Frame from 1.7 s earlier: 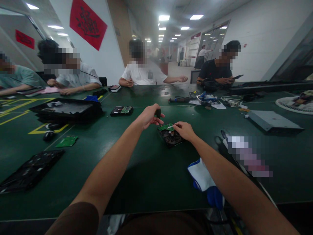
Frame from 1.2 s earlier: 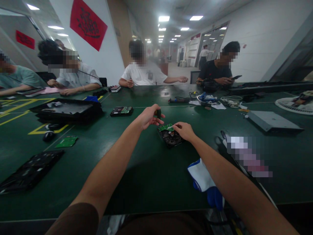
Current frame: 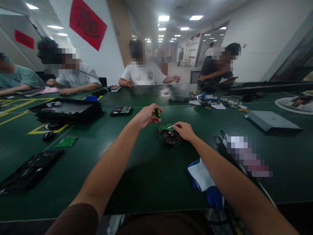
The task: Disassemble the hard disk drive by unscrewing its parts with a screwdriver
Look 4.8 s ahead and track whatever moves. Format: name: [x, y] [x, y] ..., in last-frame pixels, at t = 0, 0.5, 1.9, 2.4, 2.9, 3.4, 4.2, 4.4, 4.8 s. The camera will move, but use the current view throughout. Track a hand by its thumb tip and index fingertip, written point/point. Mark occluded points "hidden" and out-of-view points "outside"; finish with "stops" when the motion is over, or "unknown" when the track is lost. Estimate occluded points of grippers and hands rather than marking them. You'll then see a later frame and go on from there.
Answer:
left hand: [159, 107]/[162, 110] [159, 108]/[163, 113] [159, 107]/[162, 109] [158, 106]/[162, 108] [159, 107]/[164, 108] [159, 103]/[159, 107] [160, 107]/[162, 103] [162, 109]/[163, 103] [164, 111]/[159, 104]

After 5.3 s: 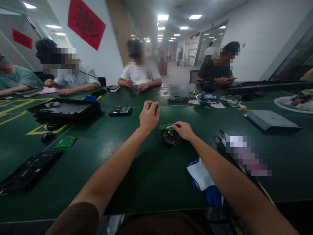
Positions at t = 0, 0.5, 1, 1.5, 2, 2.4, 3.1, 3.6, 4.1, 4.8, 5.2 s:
left hand: [160, 109]/[160, 104] [161, 109]/[157, 104] [160, 107]/[157, 105] [162, 106]/[161, 107] [162, 107]/[162, 109] [162, 110]/[164, 113] [162, 108]/[162, 112] stops

